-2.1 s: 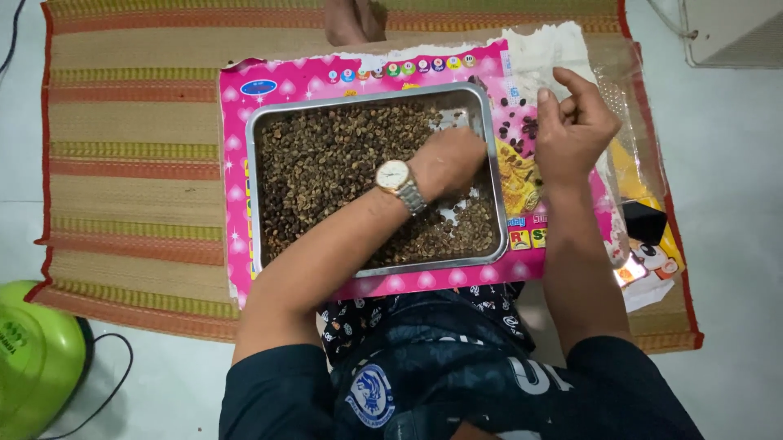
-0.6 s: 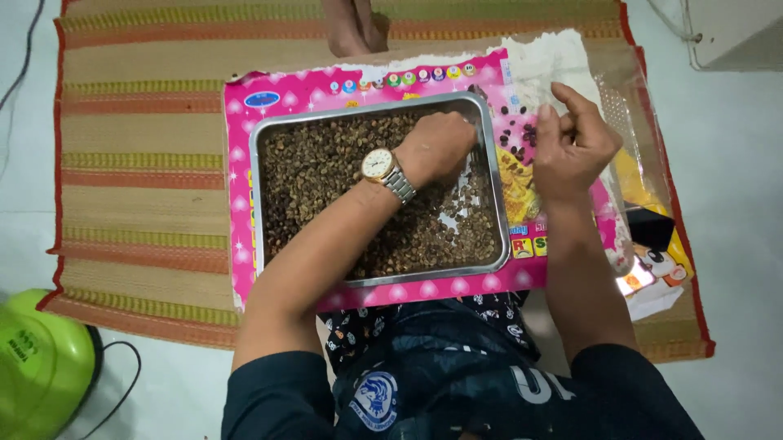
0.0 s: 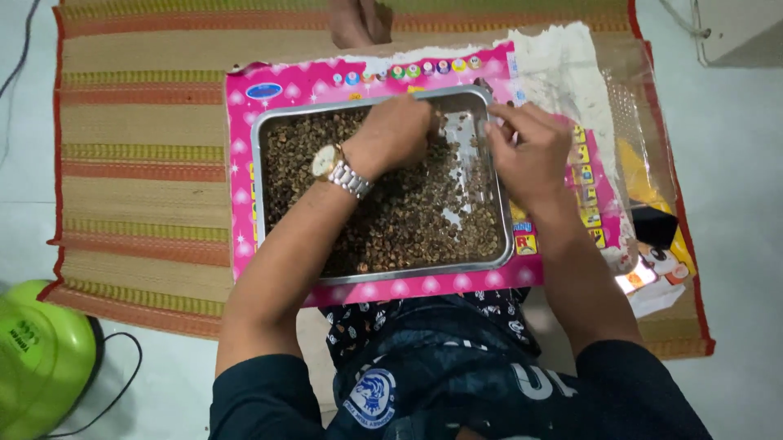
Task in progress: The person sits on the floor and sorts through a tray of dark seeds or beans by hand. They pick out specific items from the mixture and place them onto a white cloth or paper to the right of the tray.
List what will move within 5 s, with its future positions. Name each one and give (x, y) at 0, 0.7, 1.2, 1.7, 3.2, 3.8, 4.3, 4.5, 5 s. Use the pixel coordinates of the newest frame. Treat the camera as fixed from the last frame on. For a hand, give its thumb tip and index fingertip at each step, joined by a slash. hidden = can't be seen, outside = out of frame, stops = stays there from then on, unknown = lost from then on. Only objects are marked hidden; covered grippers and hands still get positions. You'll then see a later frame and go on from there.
left hand: (422, 141)/(421, 138) (427, 138)/(428, 134) (426, 134)/(425, 136) (444, 141)/(442, 147) (434, 138)/(440, 141) (430, 145)/(430, 147) (422, 121)/(429, 123) (435, 124)/(437, 126) (432, 131)/(430, 128)
right hand: (486, 126)/(487, 110) (480, 128)/(479, 115) (474, 140)/(469, 130) (534, 104)/(529, 91) (466, 140)/(466, 143) (467, 145)/(469, 148) (456, 149)/(456, 147) (460, 153)/(464, 147) (529, 121)/(526, 106)

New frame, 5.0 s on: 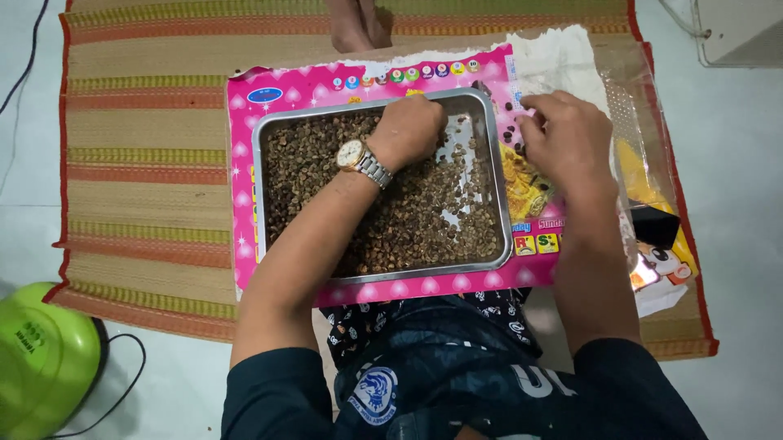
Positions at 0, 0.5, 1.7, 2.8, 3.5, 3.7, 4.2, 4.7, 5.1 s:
left hand: (431, 132)/(429, 129) (434, 135)/(430, 137) (436, 136)/(451, 134) (434, 129)/(446, 126) (449, 117)/(444, 122) (450, 122)/(442, 125) (507, 118)/(511, 130) (463, 119)/(476, 127) (467, 119)/(466, 121)
right hand: (528, 122)/(525, 106) (499, 122)/(494, 113) (568, 85)/(571, 64) (556, 88)/(566, 64) (555, 89)/(564, 65) (553, 88)/(563, 63) (568, 83)/(573, 65) stops

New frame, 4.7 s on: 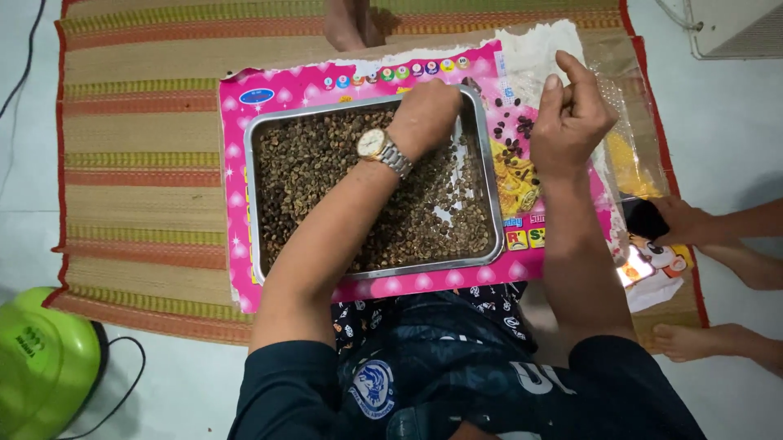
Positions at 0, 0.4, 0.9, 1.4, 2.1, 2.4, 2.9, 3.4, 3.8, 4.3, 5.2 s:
left hand: (453, 112)/(467, 120) (458, 112)/(456, 113) (501, 108)/(518, 110) (446, 118)/(455, 125) (407, 131)/(409, 134) (405, 131)/(406, 134) (467, 127)/(470, 136) (411, 133)/(418, 134) (417, 122)/(412, 125) (456, 112)/(445, 128) (414, 129)/(410, 128)
right hand: (554, 77)/(558, 54) (552, 75)/(559, 52) (561, 76)/(569, 49) (554, 77)/(560, 52) (478, 108)/(474, 94) (464, 114)/(457, 109) (550, 74)/(548, 60) (522, 82)/(522, 64) (489, 102)/(480, 85) (518, 86)/(513, 71) (500, 91)/(499, 72)

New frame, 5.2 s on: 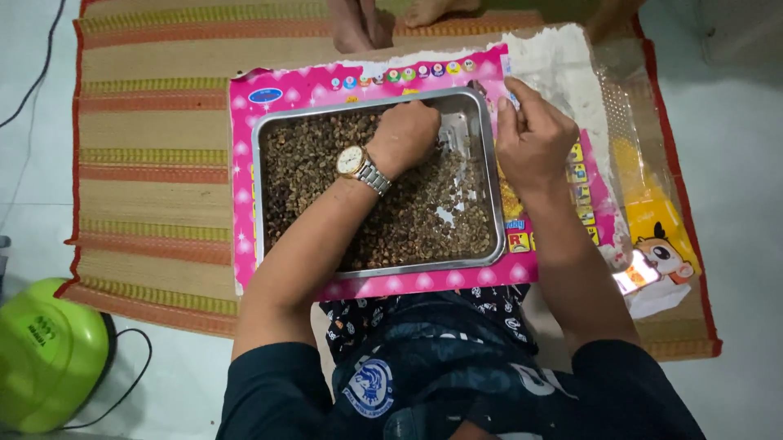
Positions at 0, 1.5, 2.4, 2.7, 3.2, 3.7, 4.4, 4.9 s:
left hand: (421, 133)/(417, 132) (457, 122)/(454, 121) (418, 107)/(419, 114) (407, 111)/(407, 122) (414, 116)/(416, 117) (468, 102)/(466, 108) (431, 131)/(430, 124) (437, 119)/(451, 124)
right hand: (508, 97)/(507, 78) (506, 104)/(505, 85) (476, 117)/(473, 108) (487, 112)/(479, 101) (502, 97)/(503, 78) (550, 83)/(548, 66) (527, 89)/(530, 70) (531, 90)/(532, 70)

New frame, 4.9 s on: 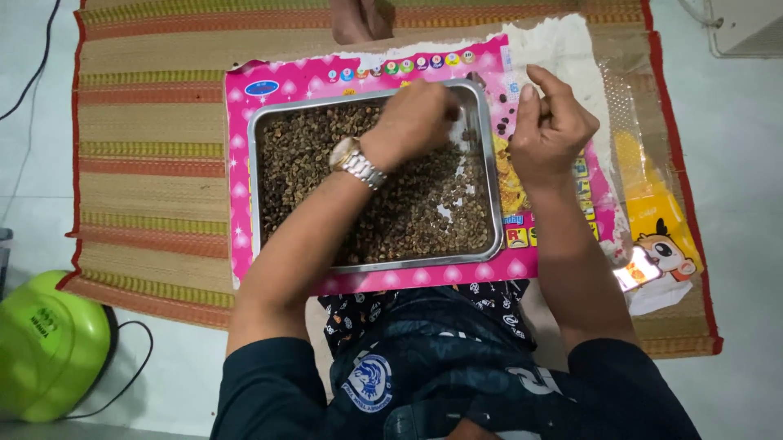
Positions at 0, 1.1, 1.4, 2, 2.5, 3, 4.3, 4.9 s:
left hand: (437, 116)/(450, 121) (431, 126)/(428, 123) (497, 115)/(500, 124) (426, 173)/(417, 161) (399, 136)/(413, 139) (407, 149)/(401, 155) (420, 137)/(416, 142) (517, 129)/(529, 124)
right hand: (531, 87)/(532, 67) (536, 81)/(545, 57) (586, 82)/(597, 53) (562, 93)/(566, 63) (553, 91)/(556, 65) (546, 90)/(549, 65) (538, 91)/(544, 65) (572, 88)/(577, 64)

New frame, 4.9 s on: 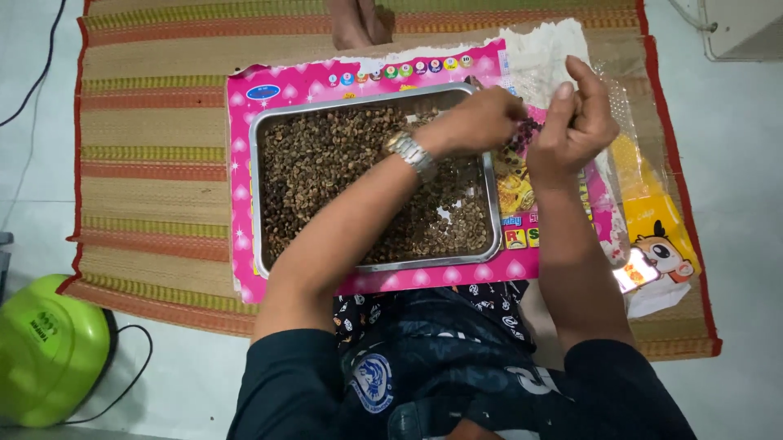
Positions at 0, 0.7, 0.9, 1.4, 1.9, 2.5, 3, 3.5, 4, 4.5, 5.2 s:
left hand: (514, 127)/(526, 121) (402, 159)/(399, 162) (393, 127)/(406, 134) (418, 129)/(418, 135) (412, 120)/(428, 116) (439, 119)/(434, 119) (430, 133)/(427, 129) (502, 75)/(515, 61) (391, 130)/(388, 130) (408, 122)/(423, 124) (398, 133)/(399, 137)
right hand: (567, 85)/(571, 61) (525, 84)/(526, 65) (524, 84)/(525, 65) (523, 85)/(527, 65) (527, 87)/(530, 65) (524, 88)/(530, 65) (534, 85)/(540, 63) (570, 81)/(569, 55) (514, 91)/(511, 72) (515, 92)/(511, 74) (517, 92)/(524, 65)

